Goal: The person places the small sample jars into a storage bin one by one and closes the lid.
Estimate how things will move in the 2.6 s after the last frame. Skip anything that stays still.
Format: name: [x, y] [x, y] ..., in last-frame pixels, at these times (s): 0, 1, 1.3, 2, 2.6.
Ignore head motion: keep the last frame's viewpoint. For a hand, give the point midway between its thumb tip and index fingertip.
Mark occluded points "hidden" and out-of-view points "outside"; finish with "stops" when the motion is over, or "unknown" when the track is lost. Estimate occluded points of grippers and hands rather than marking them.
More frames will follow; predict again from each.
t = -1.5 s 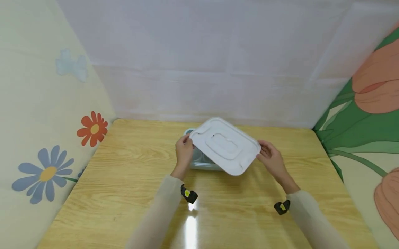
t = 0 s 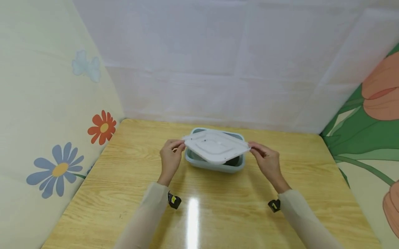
white plastic bin lid: [216, 146] [217, 147] [217, 144] [219, 136] [218, 134]
left hand: [178, 143] [176, 140] [174, 137] [177, 124] [179, 118]

